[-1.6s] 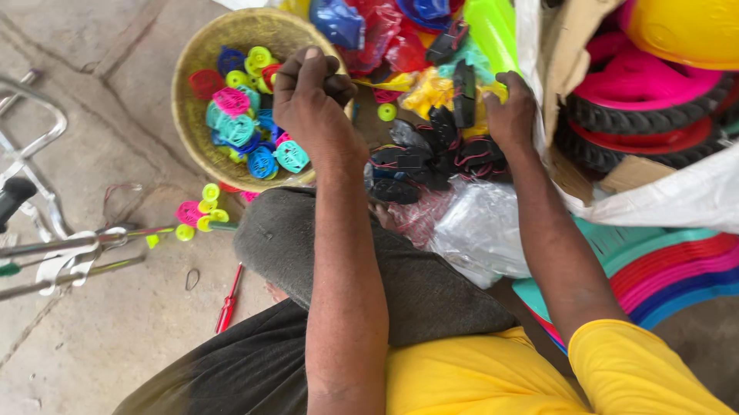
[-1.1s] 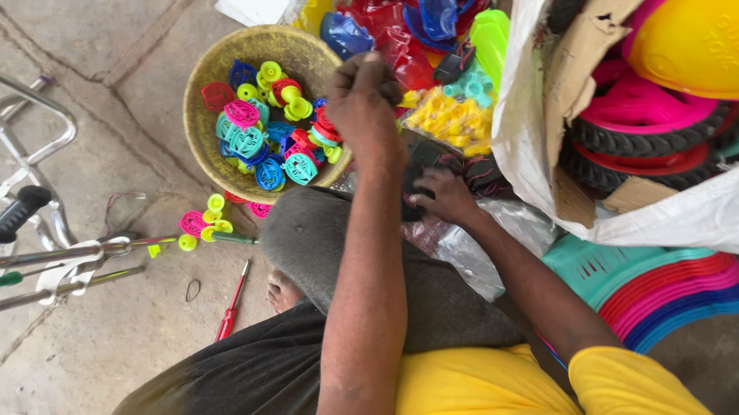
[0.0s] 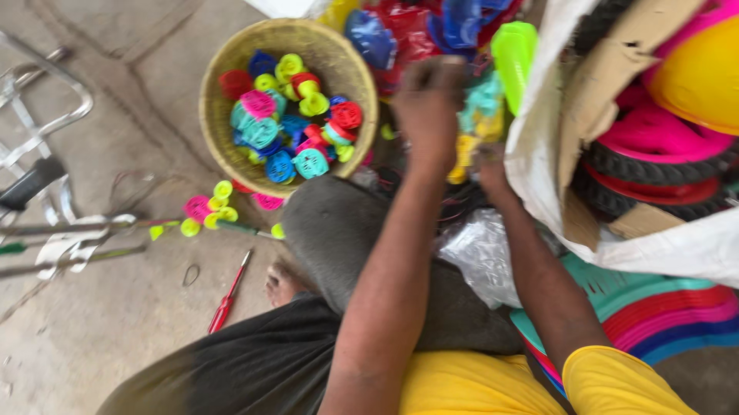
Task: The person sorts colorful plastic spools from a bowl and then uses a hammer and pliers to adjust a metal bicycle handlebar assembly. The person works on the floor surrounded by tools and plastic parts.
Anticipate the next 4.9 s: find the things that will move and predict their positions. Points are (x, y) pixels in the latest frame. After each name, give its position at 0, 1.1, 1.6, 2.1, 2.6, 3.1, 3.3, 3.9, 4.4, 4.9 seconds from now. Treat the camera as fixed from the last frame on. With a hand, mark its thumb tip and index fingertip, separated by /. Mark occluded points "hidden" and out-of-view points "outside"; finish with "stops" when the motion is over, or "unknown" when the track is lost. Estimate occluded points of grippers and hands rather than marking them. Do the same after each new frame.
round yellow-green plastic bowl: (289, 107) (289, 107) (289, 107) (289, 107) (289, 107) (289, 107) (289, 107) (261, 140) (255, 130) (264, 120)
clear bag of yellow and teal parts: (476, 127) (458, 113) (440, 130) (164, 123) (220, 340) (259, 316) (265, 315) (259, 303) stops
stack of neon green plastic mudguards: (514, 60) (514, 60) (514, 60) (514, 60) (514, 60) (514, 60) (514, 60) (514, 60) (514, 60) (471, 59)
heap of colorful plastic spools: (289, 118) (289, 118) (289, 118) (289, 118) (289, 118) (289, 118) (289, 118) (249, 151) (254, 134) (264, 115)
left hand: (456, 63)/(454, 64) (412, 41)/(413, 46) (309, 81)/(314, 73) (175, 266)/(176, 247) (210, 304)/(197, 301) (252, 294)/(246, 284) (271, 294)/(261, 278) (270, 233)/(256, 230) (273, 217)/(270, 217) (279, 215)/(273, 214)
right hand: (473, 154)/(475, 147) (459, 161)/(462, 162) (479, 78)/(478, 86) (310, 54)/(325, 78) (194, 291)/(211, 292) (224, 166)/(225, 155) (373, 65)/(371, 78) (343, 183)/(349, 177) (417, 159)/(426, 165) (485, 102)/(531, 78)

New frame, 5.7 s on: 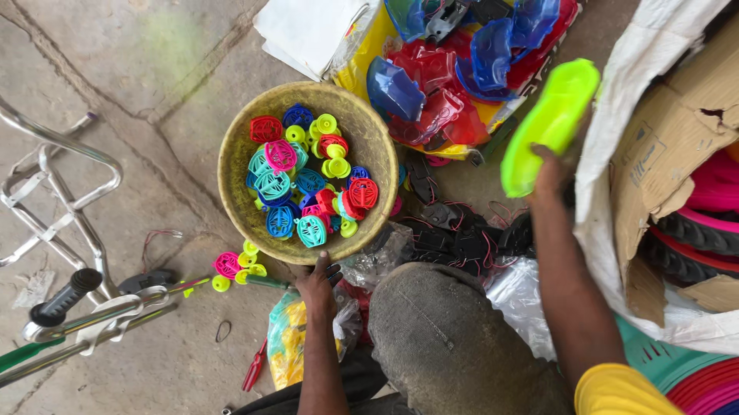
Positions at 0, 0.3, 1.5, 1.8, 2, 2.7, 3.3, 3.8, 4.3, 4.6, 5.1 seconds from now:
round yellow-green plastic bowl: (307, 173) (305, 164) (296, 188) (284, 183) (275, 175) (272, 203) (420, 206) (425, 199) (404, 185) (434, 185) (419, 207)
stack of neon green plastic mudguards: (550, 124) (500, 49) outside outside outside outside hidden hidden hidden hidden hidden
heap of colorful plastic spools: (306, 175) (303, 169) (296, 189) (282, 187) (262, 164) (252, 175) (394, 182) (397, 175) (381, 168) (405, 161) (388, 180)
left hand: (323, 253)/(322, 252) (323, 248)/(321, 248) (309, 250)/(310, 241) (314, 240)/(316, 233) (295, 248)/(303, 239) (310, 297)/(327, 289) (383, 313)/(385, 303) (380, 322)/(374, 311) (393, 278)/(374, 269) (402, 266)/(382, 264) (395, 283)/(384, 269)
right hand: (530, 147)/(553, 134) (517, 46)/(502, 48) (441, 94)/(434, 86) (380, 223)/(363, 191) (372, 231)/(374, 208) (379, 207)/(379, 194) (503, 267)/(502, 261) (494, 253)/(505, 236) (525, 227)/(536, 212) (501, 247)/(509, 234) (485, 307)/(475, 286)

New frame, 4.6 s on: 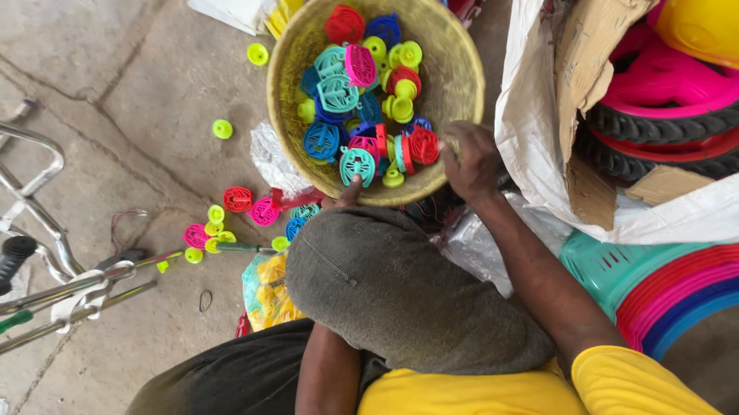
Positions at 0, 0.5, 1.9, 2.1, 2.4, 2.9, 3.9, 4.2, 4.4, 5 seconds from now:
round yellow-green plastic bowl: (375, 98) (360, 116) (495, 109) (506, 114) (525, 101) (291, 92) (181, 156) (153, 146) (161, 159) (161, 159)
heap of colorful plastic spools: (364, 101) (349, 121) hidden hidden (446, 180) (482, 117) stops
neon yellow plastic spool: (222, 129) (222, 129) (222, 129) (222, 129) (222, 129) (222, 129) (222, 129) (222, 129) (222, 129) (225, 182)
neon yellow plastic spool: (257, 54) (257, 54) (257, 54) (257, 54) (257, 54) (257, 54) (257, 54) (257, 54) (257, 74) hidden
neon yellow plastic spool: hidden hidden hidden hidden hidden hidden hidden (92, 209) (92, 209) (140, 305)
left hand: (355, 182)/(341, 190) (346, 193)/(336, 184) (287, 212)/(282, 206) (271, 214)/(280, 208) (263, 221)/(266, 217) (233, 241)/(232, 229) (200, 208)/(210, 201) (183, 183)/(199, 182) (234, 204)/(218, 211) (268, 245)/(251, 247)
right hand: (439, 145)/(445, 132) (430, 206)/(416, 183) (489, 147)/(497, 124) (502, 150)/(518, 121) (550, 128)/(571, 91) (314, 146)/(311, 131) (356, 95)/(350, 85) (341, 95)/(328, 77) (308, 84)/(301, 68) (255, 180)/(244, 162)

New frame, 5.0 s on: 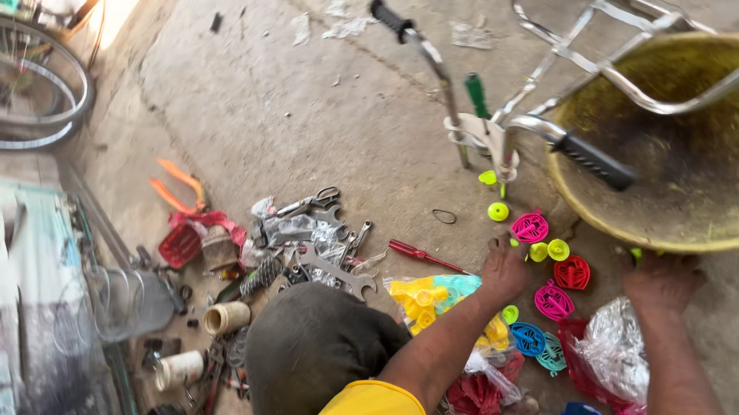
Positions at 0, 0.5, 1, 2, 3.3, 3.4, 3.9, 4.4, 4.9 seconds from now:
neon yellow plastic spool: (635, 254) (617, 276) (595, 304) (566, 300) outside outside hidden hidden hidden
neon yellow plastic spool: hidden hidden (600, 281) (566, 297) outside outside hidden hidden hidden
neon yellow plastic spool: (498, 211) (498, 211) (498, 211) (487, 171) outside hidden hidden hidden hidden
neon yellow plastic spool: (487, 178) (487, 178) (487, 178) (502, 167) outside hidden hidden hidden hidden
neon yellow plastic spool: (558, 249) (558, 249) (558, 249) (568, 308) outside hidden hidden hidden hidden
neon yellow plastic spool: (514, 242) (483, 274) (456, 241) hidden hidden hidden hidden hidden hidden
crumpled clear plastic bag: (612, 346) (612, 346) (612, 346) (612, 346) (612, 346) (612, 346) (612, 346) outside (587, 410)
left hand: (529, 266)/(528, 244) (519, 267)/(524, 257) (478, 230)/(478, 227) (497, 176)/(494, 160) outside/(598, 402) outside (638, 389)/(649, 382) (511, 272)/(514, 264) (506, 171)/(507, 152)
right hand: (619, 253)/(650, 242) (593, 275)/(608, 268) (604, 281)/(606, 270) (542, 318)/(557, 294) outside/(599, 412) outside outside (551, 377)/(564, 360) (532, 342)/(531, 323)

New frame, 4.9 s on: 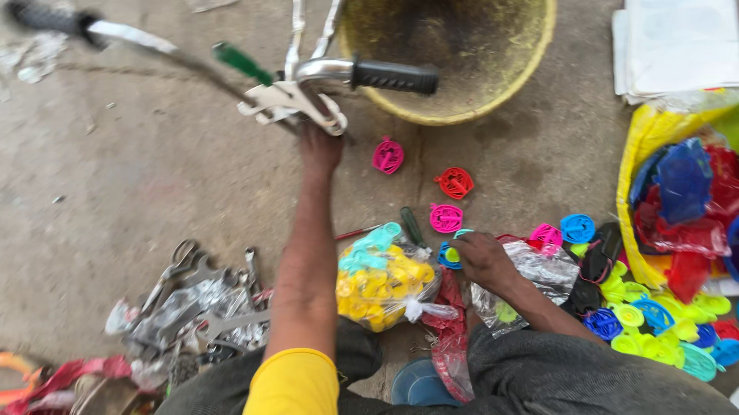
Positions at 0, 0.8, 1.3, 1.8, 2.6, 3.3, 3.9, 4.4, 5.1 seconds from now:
black plastic battery housing with red wires: hidden (369, 181) (628, 241) (652, 378) (675, 319) hidden hidden hidden hidden
left hand: (335, 127)/(321, 110) (382, 185)/(364, 167) (614, 255)/(642, 206) outside/(652, 396) (657, 325)/(658, 307) (697, 337)/(695, 319) (692, 331)/(689, 309) (678, 327)/(678, 305) (713, 307)/(697, 289)
right hand: (461, 255)/(450, 241) (525, 250)/(527, 237) (639, 329)/(653, 322) (673, 378)/(648, 338) (619, 297)/(624, 290) (639, 315)/(646, 312) (661, 320)/(674, 320) (634, 315)/(650, 310) (635, 324)/(645, 318)

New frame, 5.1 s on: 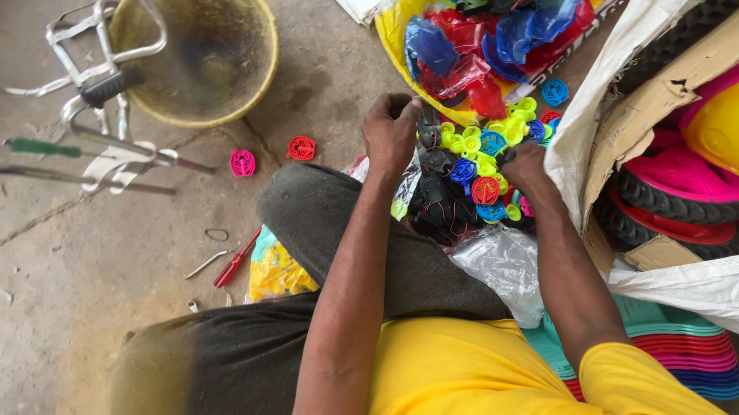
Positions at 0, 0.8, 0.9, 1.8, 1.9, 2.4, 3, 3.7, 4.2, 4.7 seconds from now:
black plastic battery housing with red wires: hidden (210, 226) (181, 237) (194, 254) (185, 256) (181, 242) (149, 255) (185, 245) (176, 247) (177, 246)
left hand: (416, 99)/(411, 99) (191, 207)/(212, 188) (157, 230)/(179, 208) (140, 259)/(193, 231) (142, 261)/(188, 229) (189, 241)/(183, 220) (90, 282)/(143, 228) (130, 252)/(184, 222) (162, 243)/(173, 226) (160, 243)/(179, 222)
right hand: (501, 168)/(504, 160) (261, 154)/(253, 143) (263, 171)/(252, 167) (241, 249)/(234, 243) (260, 270)/(250, 264) (234, 255)/(227, 252) (230, 194)/(215, 199) (177, 133)/(171, 134) (196, 266)/(178, 251) (195, 251)/(182, 238)

